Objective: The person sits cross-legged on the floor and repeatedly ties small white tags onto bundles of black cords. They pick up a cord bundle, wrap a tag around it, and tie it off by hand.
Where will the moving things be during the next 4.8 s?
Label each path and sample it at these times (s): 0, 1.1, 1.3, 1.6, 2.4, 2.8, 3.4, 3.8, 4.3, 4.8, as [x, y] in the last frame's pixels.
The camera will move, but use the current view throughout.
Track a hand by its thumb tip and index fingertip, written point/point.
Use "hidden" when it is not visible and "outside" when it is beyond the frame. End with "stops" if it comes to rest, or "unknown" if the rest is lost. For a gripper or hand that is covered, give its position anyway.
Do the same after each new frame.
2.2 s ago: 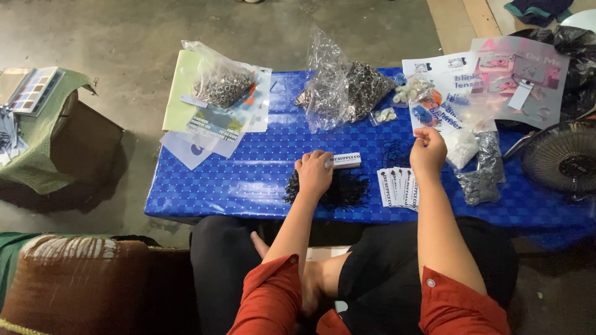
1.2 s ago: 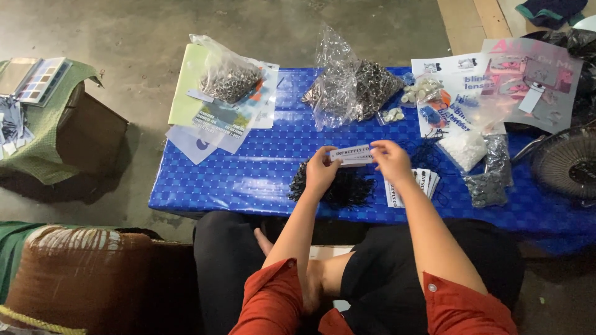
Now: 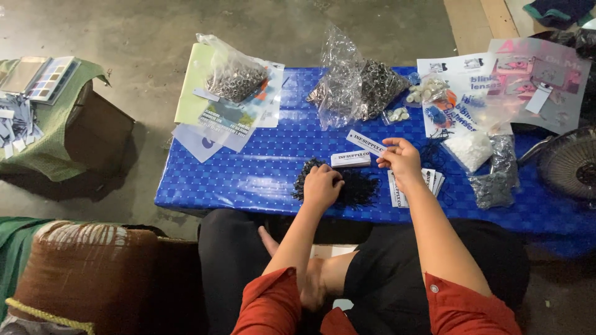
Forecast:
white printed tag: [367, 143] [339, 157] [351, 148] [359, 144] [346, 156] [346, 164] [344, 172] stops
thin black cord: hidden [339, 174] [327, 169] [306, 170] [348, 180] [329, 175] [323, 172] stops
left hand: [342, 183]/[339, 180] [338, 176]/[339, 175] [322, 169]/[323, 168] [301, 170]/[303, 169] [350, 183]/[347, 178] [327, 176]/[330, 175] [317, 172]/[319, 171] [319, 172]/[321, 172] [319, 174]/[321, 173] [315, 174]/[317, 173]
right hand: [383, 153]/[385, 142] [352, 165]/[351, 163] [365, 159]/[366, 156] [372, 156]/[372, 153] [359, 163]/[361, 162] [360, 167]/[360, 163] [359, 174]/[356, 170] stops

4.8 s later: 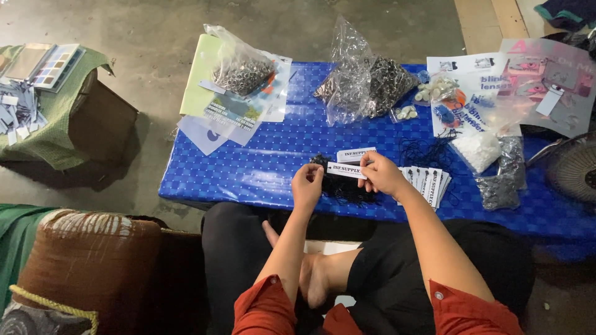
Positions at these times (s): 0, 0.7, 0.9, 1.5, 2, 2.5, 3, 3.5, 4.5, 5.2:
white printed tag: [346, 170] [347, 171] [351, 168] [389, 139] [397, 139] [388, 148] [409, 166] [410, 182] [409, 184] hidden
white printed tag: [356, 154] [356, 154] [356, 154] [356, 154] [356, 154] [356, 154] [356, 154] [356, 154] [356, 154] [374, 164]
thin black cord: [326, 169] [330, 174] [333, 173] [348, 153] [375, 145] [370, 135] [403, 147] [411, 148] hidden hidden
left hand: [319, 170]/[321, 169] [332, 174]/[332, 173] [332, 173]/[332, 174] [324, 176]/[325, 175] [365, 158]/[371, 157] [367, 133]/[369, 132] [395, 142]/[395, 141] [396, 143]/[397, 142] [350, 162]/[348, 149] [363, 173]/[368, 159]
right hand: [363, 172]/[360, 167] [364, 170]/[361, 167] [370, 166]/[367, 164] [408, 144]/[408, 140] [414, 145]/[415, 141] [405, 159]/[403, 158] [411, 158]/[408, 156] [423, 172]/[417, 172] [417, 169]/[424, 170] [380, 169]/[375, 159]

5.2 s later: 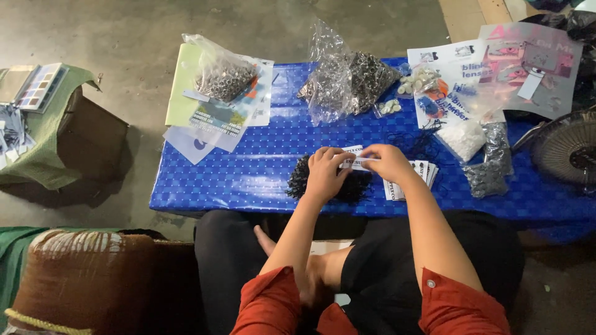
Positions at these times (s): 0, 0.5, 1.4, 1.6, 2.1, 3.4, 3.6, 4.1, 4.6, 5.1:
white printed tag: [356, 163] [368, 150] [352, 157] [354, 158] [351, 158] [349, 161] [343, 167] [334, 173] [332, 176] [331, 179]
thin black cord: hidden hidden [312, 176] [304, 168] [306, 158] [310, 164] [323, 166] [322, 172] [318, 173] [317, 175]
left hand: [349, 171]/[353, 157] [301, 194]/[302, 188] [313, 180]/[314, 178] [299, 169]/[300, 167] [305, 153]/[304, 151] [303, 163]/[305, 161] [316, 171]/[318, 166] [320, 176]/[318, 172] stops
right hand: [364, 166]/[359, 157] [375, 155]/[376, 152] [364, 163]/[362, 161] [363, 164]/[362, 161] [362, 164]/[362, 162] [355, 166]/[354, 162] [350, 168]/[345, 157] [342, 174]/[334, 165] [339, 178]/[330, 169] [338, 180]/[328, 173]

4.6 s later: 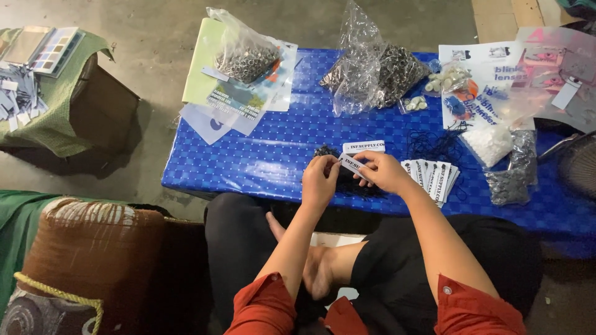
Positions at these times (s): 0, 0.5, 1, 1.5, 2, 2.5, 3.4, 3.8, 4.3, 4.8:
white printed tag: [357, 167] [355, 170] [355, 170] [355, 169] [358, 166] [360, 174] [438, 180] [434, 186] [432, 182] hidden
thin black cord: [339, 163] [338, 164] [342, 166] [334, 160] [317, 153] [321, 159] [412, 151] hidden hidden hidden
left hand: [337, 164]/[336, 164] [337, 166]/[336, 164] [344, 166]/[344, 160] [329, 156]/[325, 148] [291, 146]/[285, 140] [292, 147]/[286, 142] [390, 153]/[393, 148] [397, 151]/[399, 116] [339, 165]/[340, 149] [329, 179]/[331, 172]
right hand: [361, 170]/[352, 160] [359, 172]/[349, 164] [361, 171]/[349, 167] [363, 172]/[353, 169] [361, 166]/[357, 170] [366, 174]/[360, 177] [438, 173]/[437, 171] [433, 172]/[431, 174] [439, 170]/[438, 167] [381, 148]/[381, 135]

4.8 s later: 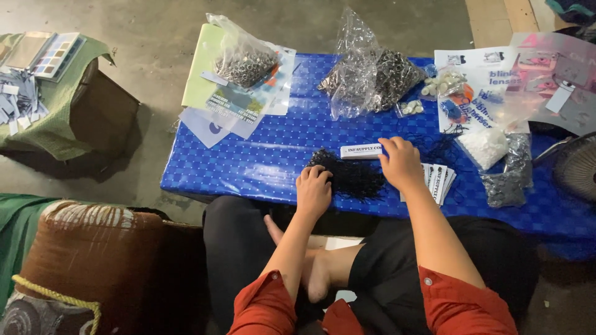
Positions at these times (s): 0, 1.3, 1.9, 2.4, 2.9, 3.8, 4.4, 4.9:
white printed tag: [361, 151] [364, 147] [359, 153] [358, 152] [330, 164] [304, 176] stops
thin black cord: hidden hidden hidden hidden hidden [342, 169] [349, 163] [353, 160]
left hand: [329, 185]/[330, 178] [325, 185]/[333, 182] [322, 184]/[329, 178] [323, 186]/[328, 178] [327, 180]/[326, 171] [306, 171]/[307, 180] [305, 170]/[306, 174] [307, 170]/[306, 171]
right hand: [381, 154]/[380, 140] [380, 150]/[378, 141] [377, 153]/[374, 142] [380, 152]/[378, 143] [346, 172]/[344, 160] [344, 176]/[343, 174] [353, 164]/[354, 162] [373, 154]/[375, 152]

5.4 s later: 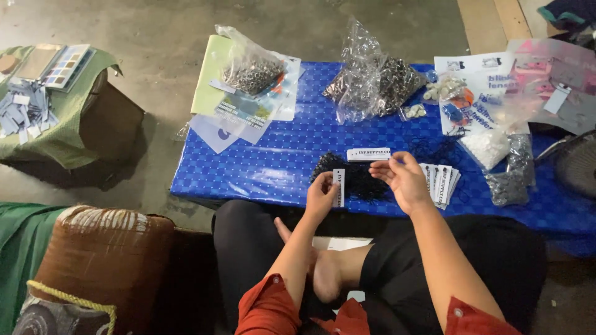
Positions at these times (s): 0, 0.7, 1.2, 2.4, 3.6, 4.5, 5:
white printed tag: [338, 188] [350, 192] [350, 192] [355, 194] [327, 171] [341, 193] [348, 203]
thin black cord: [369, 162] [369, 165] [368, 165] [363, 171] [342, 177] [377, 169] [379, 170]
left hand: [338, 185]/[336, 177] [351, 188]/[350, 179] [352, 188]/[351, 178] [356, 189]/[356, 181] [327, 167]/[327, 158] [344, 179]/[350, 184] [355, 190]/[357, 190]
right hand: [392, 160]/[393, 157] [379, 161]/[380, 160] [379, 161]/[379, 160] [366, 168]/[367, 167] [354, 192]/[353, 188] [400, 157]/[397, 153] [399, 158]/[400, 151]

